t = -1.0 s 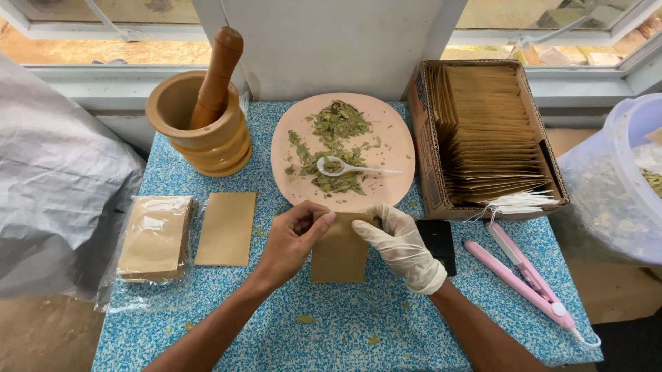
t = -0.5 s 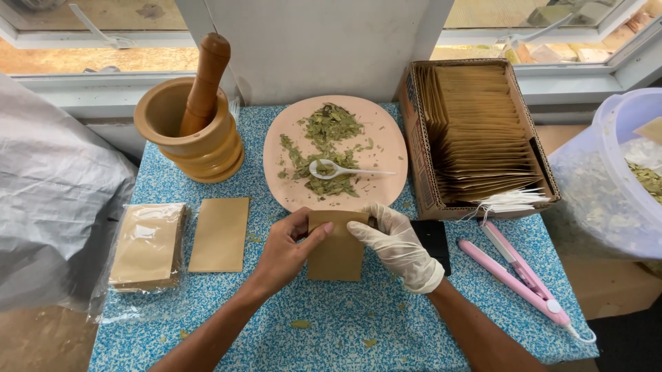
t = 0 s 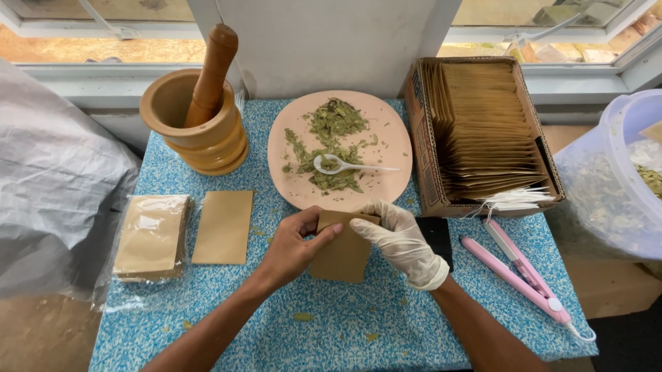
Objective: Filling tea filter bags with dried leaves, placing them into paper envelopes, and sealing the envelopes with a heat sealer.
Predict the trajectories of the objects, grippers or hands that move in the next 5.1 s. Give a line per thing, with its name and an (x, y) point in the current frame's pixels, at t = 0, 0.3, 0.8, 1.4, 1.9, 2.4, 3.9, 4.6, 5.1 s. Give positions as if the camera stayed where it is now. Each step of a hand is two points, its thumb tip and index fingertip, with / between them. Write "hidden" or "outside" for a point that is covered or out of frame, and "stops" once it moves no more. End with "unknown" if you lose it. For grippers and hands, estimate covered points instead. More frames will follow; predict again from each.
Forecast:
brown paper envelope: (342, 246) (362, 232) (434, 173) (479, 139) (497, 150) (541, 146) (527, 135) (490, 109) (511, 114)
left hand: (340, 231)/(340, 223) (361, 232)/(354, 230) (406, 177)/(404, 172) (447, 147)/(444, 147) (486, 159)/(491, 129) (474, 213)/(464, 169) (439, 129)/(458, 120) (465, 123)/(464, 119) (506, 163)/(511, 113)
right hand: (350, 222)/(351, 216) (365, 207)/(369, 194) (458, 150)/(455, 138) (480, 141)/(476, 121) (508, 153)/(505, 151) (561, 156)/(555, 139) (537, 144)/(539, 129) (487, 117)/(494, 92) (493, 99)/(507, 107)

